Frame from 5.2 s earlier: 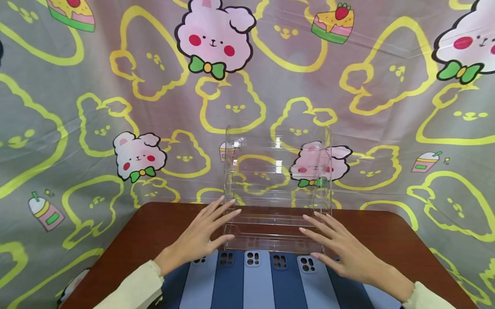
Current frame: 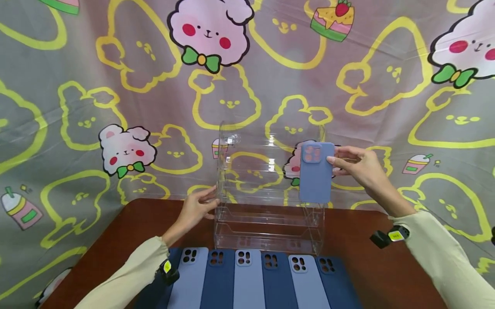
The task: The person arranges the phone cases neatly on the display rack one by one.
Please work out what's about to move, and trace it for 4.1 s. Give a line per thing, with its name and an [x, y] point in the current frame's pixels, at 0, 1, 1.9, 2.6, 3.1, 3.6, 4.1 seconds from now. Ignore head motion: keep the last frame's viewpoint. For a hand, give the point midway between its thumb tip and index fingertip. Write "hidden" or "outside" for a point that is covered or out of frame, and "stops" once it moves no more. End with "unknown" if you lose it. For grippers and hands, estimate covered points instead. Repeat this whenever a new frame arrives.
light blue phone case: [316, 173] [256, 135] [240, 143] stops
right hand: [331, 155] [266, 123] [250, 136] [253, 149] [273, 153] [301, 169] [316, 183]

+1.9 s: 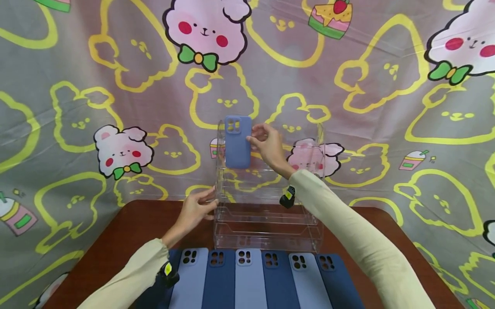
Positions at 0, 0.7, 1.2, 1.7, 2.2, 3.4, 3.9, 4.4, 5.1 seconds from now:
right hand: [248, 135] [252, 149] [272, 152] [300, 168] [315, 181] [328, 263] [331, 270] [331, 269] [337, 265]

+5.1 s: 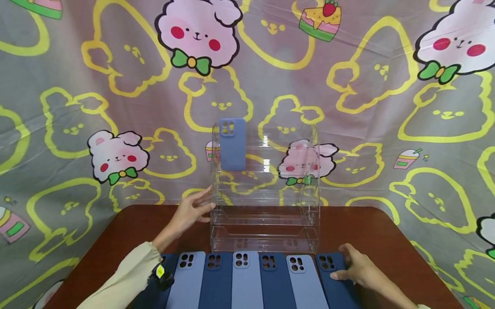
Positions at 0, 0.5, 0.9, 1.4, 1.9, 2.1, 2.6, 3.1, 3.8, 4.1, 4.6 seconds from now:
dark blue phone case: [337, 282] [341, 282] [343, 284] [345, 284] [347, 258] [350, 234] [336, 176] [315, 147] [295, 133] [286, 140] [283, 145]
right hand: [334, 265] [340, 264] [343, 265] [348, 264] [353, 233] [358, 211] [352, 161] [332, 131] [309, 120] [298, 126] [296, 131]

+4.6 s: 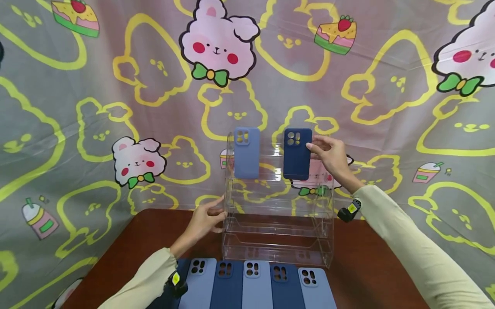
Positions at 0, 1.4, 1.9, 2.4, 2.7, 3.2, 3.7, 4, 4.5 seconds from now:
right hand: [310, 140] [312, 156] [313, 162] [322, 175] [326, 192] [324, 224] [319, 269] [318, 284] [317, 287]

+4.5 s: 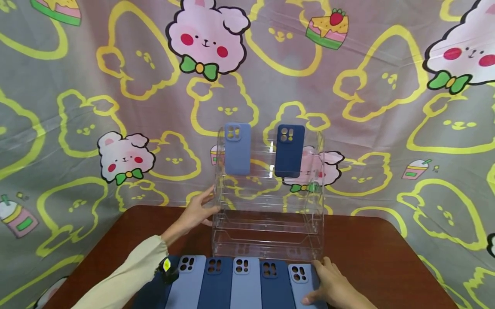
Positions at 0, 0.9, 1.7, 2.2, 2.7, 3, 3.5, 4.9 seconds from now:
light blue phone case: [307, 292] [311, 296] [320, 287] [321, 279] [319, 269] [315, 251] [302, 212] [267, 168]
right hand: [306, 283] [314, 283] [325, 266] [325, 255] [326, 242] [325, 226] [319, 194] [280, 152]

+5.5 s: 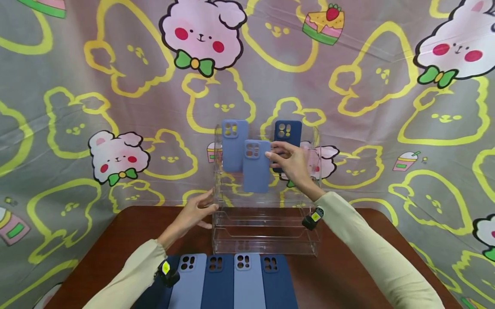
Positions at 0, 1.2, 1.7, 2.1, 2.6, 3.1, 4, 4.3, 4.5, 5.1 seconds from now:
light blue phone case: [256, 167] [234, 174] stops
right hand: [267, 150] [245, 157] [245, 160] [249, 161] [254, 167] [268, 178] [275, 233] [269, 267] [270, 279] [284, 276]

